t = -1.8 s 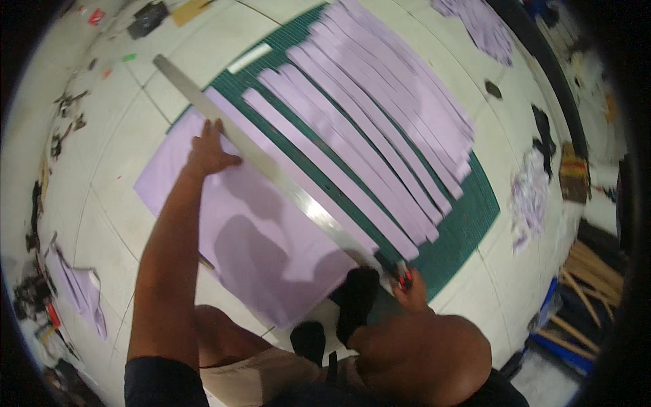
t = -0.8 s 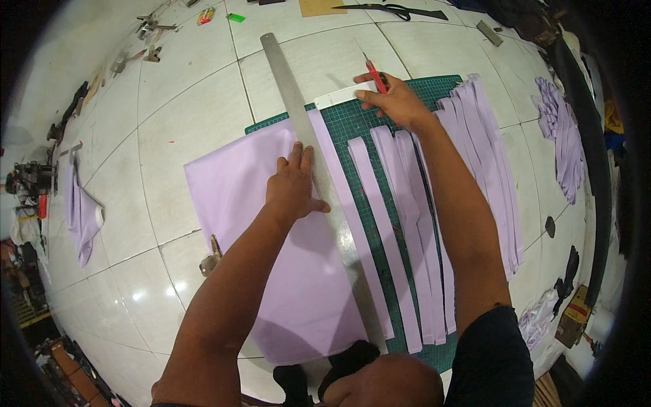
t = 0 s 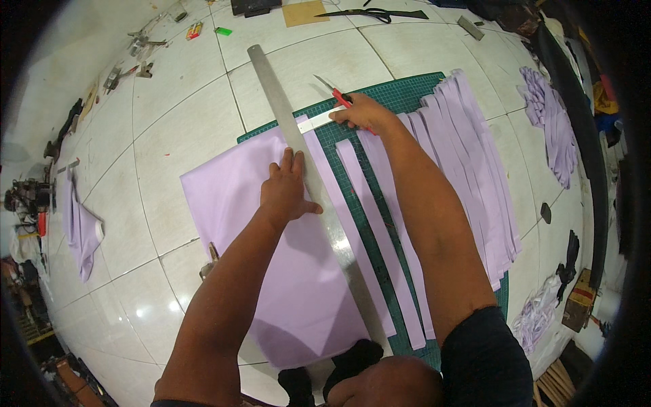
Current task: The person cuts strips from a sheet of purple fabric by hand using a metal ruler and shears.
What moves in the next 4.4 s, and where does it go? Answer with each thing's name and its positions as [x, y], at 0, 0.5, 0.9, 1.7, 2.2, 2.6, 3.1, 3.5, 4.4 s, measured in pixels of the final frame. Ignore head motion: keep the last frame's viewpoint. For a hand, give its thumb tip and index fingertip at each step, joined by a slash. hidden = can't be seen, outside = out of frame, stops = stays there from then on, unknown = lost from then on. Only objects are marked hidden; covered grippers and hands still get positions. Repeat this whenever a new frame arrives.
long metal ruler: [315, 189] [315, 190] [324, 196] [334, 245] [330, 245] [329, 241] [330, 240] [324, 212] [321, 194]
red utility knife: [339, 98] [335, 99] [341, 95] [445, 338] [428, 316] [428, 315] [431, 321] [416, 181] [350, 99]
small white measuring gauge: [320, 120] [318, 121] [327, 119] [419, 342] [406, 325] [406, 324] [407, 326] [373, 195] [319, 120]
left hand: [316, 214]/[297, 153] [316, 214]/[296, 153] [318, 212]/[300, 152] [294, 178]/[292, 129] [285, 167]/[286, 120] [285, 168]/[285, 117] [295, 180]/[292, 128] [303, 186]/[290, 130] [305, 191]/[290, 133]
right hand: [331, 118]/[338, 113] [328, 120]/[340, 117] [335, 116]/[343, 107] [434, 337]/[439, 328] [417, 319]/[426, 312] [416, 317]/[426, 311] [419, 320]/[429, 313] [399, 186]/[408, 179] [336, 111]/[349, 106]

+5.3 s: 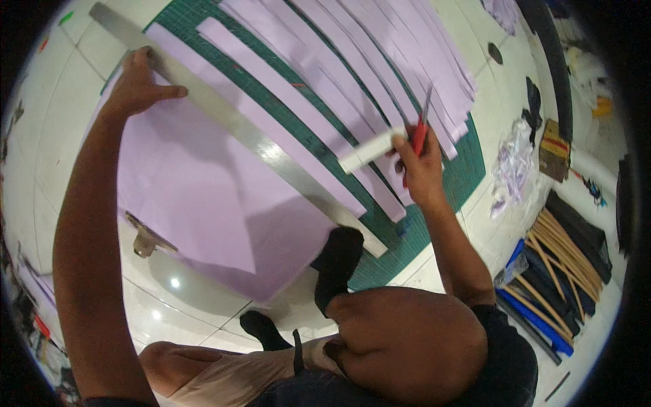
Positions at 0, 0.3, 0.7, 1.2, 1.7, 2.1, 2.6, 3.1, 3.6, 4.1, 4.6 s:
long metal ruler: [242, 129] [251, 140] [259, 143] [261, 149] [262, 150] [258, 149] [228, 118] stops
red utility knife: [420, 132] [406, 190] [402, 186] [395, 179] [394, 181] [458, 213] [413, 117] [174, 43] [159, 43] [236, 100] [381, 237]
small white measuring gauge: [370, 151] [377, 203] [380, 202] [377, 200] [376, 201] [432, 217] [435, 209] stops
left hand: [181, 90]/[152, 47] [174, 86]/[151, 45] [161, 79]/[141, 43] [159, 77]/[142, 45] [158, 78]/[140, 44] [158, 82]/[138, 48] [163, 66]/[150, 48] [166, 78]/[143, 38] [163, 75]/[159, 23] [164, 78]/[166, 31] [161, 74]/[153, 27]
right hand: [394, 139]/[401, 129] [395, 197]/[403, 189] [389, 192]/[398, 181] [385, 186]/[393, 172] [383, 188]/[392, 173] [445, 207]/[447, 200] [404, 134]/[410, 123] [184, 65]/[196, 54] [170, 65]/[179, 49] [256, 123]/[258, 106] [390, 249]/[392, 241]

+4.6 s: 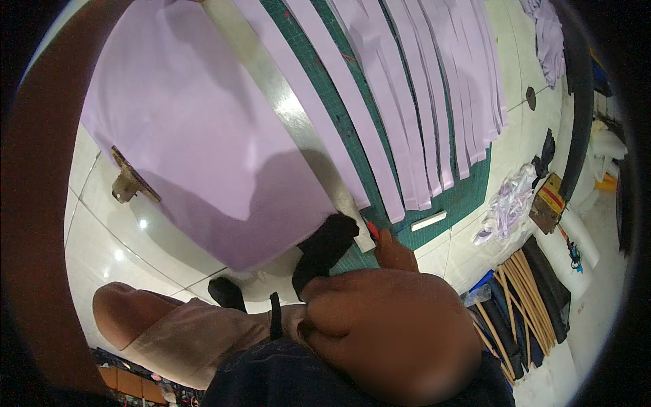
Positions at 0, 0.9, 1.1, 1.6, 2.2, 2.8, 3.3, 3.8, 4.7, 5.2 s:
red utility knife: [372, 231] outside outside outside [367, 224] [305, 55] outside outside [392, 197] outside
right hand: [378, 246]/[381, 238] outside outside outside [372, 244]/[377, 235] [311, 87]/[323, 79] outside outside [389, 218]/[398, 208] outside

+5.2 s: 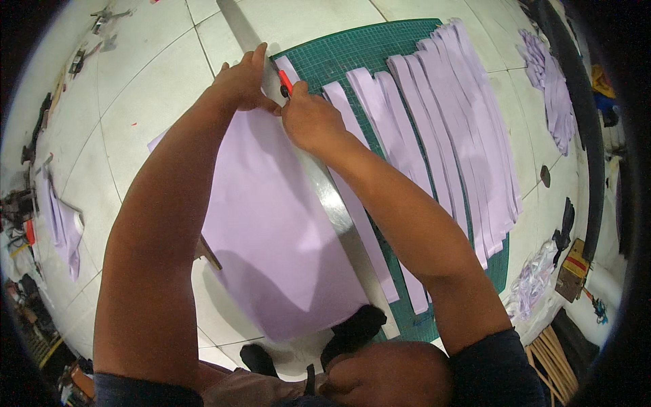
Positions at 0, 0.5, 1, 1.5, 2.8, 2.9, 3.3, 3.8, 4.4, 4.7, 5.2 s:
long metal ruler: [317, 178] [317, 178] [317, 178] [317, 178] [317, 178] [317, 178] [317, 178] [317, 178] [317, 178] [317, 178] [332, 200]
red utility knife: [285, 81] [282, 79] [337, 183] [408, 329] [383, 234] [372, 241] [414, 304] [401, 295] [407, 336] [404, 324] [399, 316]
purple fabric strip: [343, 188] [343, 188] [343, 188] [343, 188] [294, 213] [283, 167] [364, 206] [360, 207] [368, 213] stops
left hand: [272, 115]/[261, 45] [270, 114]/[263, 46] [264, 111]/[265, 45] [266, 105]/[263, 49] outside unknown
right hand: [289, 109]/[304, 103] [286, 104]/[298, 95] [349, 212]/[354, 201] [413, 345]/[417, 337] [352, 256]/[379, 220] [345, 266]/[371, 234] [392, 313]/[412, 305] [390, 307]/[406, 300] [395, 337]/[407, 336] [392, 329]/[403, 326] [379, 328]/[402, 319]

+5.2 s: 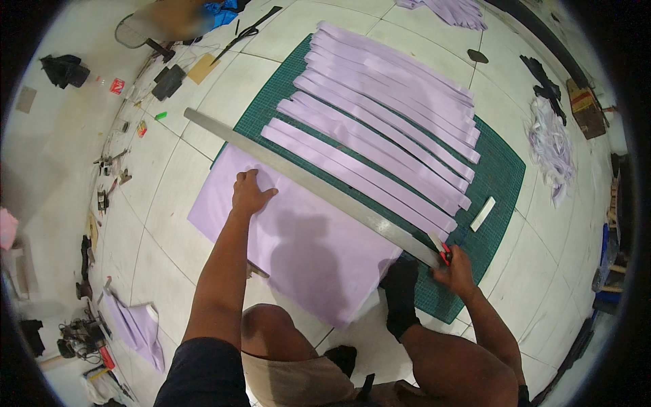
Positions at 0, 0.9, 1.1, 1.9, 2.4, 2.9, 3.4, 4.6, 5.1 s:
long metal ruler: [317, 187] [314, 197] [312, 199] [326, 207] [321, 210] [321, 210] [322, 210] [323, 211] [306, 201]
red utility knife: [444, 251] [436, 266] [436, 267] [445, 269] [499, 202] [502, 217] [436, 201] [430, 204] [432, 190]
small white measuring gauge: [482, 214] [482, 214] [482, 214] [482, 214] [480, 216] [470, 215] [418, 228] [416, 226] [412, 214]
left hand: [274, 194]/[255, 171] [274, 194]/[251, 175] [272, 194]/[248, 167] [275, 188]/[245, 160] [277, 188]/[248, 162] [273, 189]/[243, 161] [274, 189]/[246, 158] [272, 189]/[243, 159] [266, 183]/[246, 158]
right hand: [433, 273]/[449, 253] [424, 281]/[439, 265] [425, 281]/[443, 263] [430, 282]/[447, 269] [490, 206]/[498, 206] [486, 208]/[489, 207] [422, 217]/[433, 205] [417, 215]/[428, 206] [419, 198]/[426, 192]

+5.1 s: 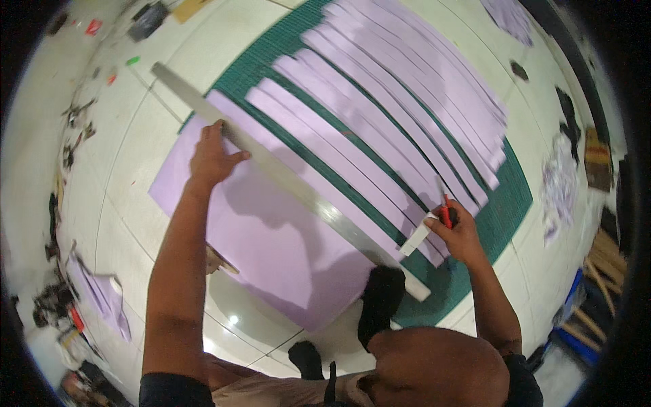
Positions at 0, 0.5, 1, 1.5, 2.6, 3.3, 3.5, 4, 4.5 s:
long metal ruler: [293, 184] [262, 153] [256, 147] [255, 144] [303, 187] [311, 197] [313, 197] [312, 194] [284, 172]
red utility knife: [446, 212] [263, 44] [255, 52] [261, 50] [455, 212] [436, 216] [442, 220] [522, 244] [359, 128]
small white measuring gauge: [418, 236] [225, 82] [229, 87] [231, 85] [417, 235] [411, 240] [414, 242] [492, 244] [494, 236]
left hand: [247, 155]/[225, 121] [253, 160]/[215, 119] [255, 161]/[215, 118] [256, 160]/[217, 116] [243, 150]/[213, 113] [235, 146]/[210, 112] [236, 150]/[208, 110] [240, 149]/[207, 108] [223, 131]/[209, 108]
right hand: [429, 218]/[437, 210] [247, 62]/[257, 61] [246, 69]/[259, 59] [250, 66]/[263, 58] [434, 218]/[439, 214] [424, 225]/[432, 217] [433, 225]/[438, 218] [513, 234]/[510, 241] [361, 147]/[367, 134]

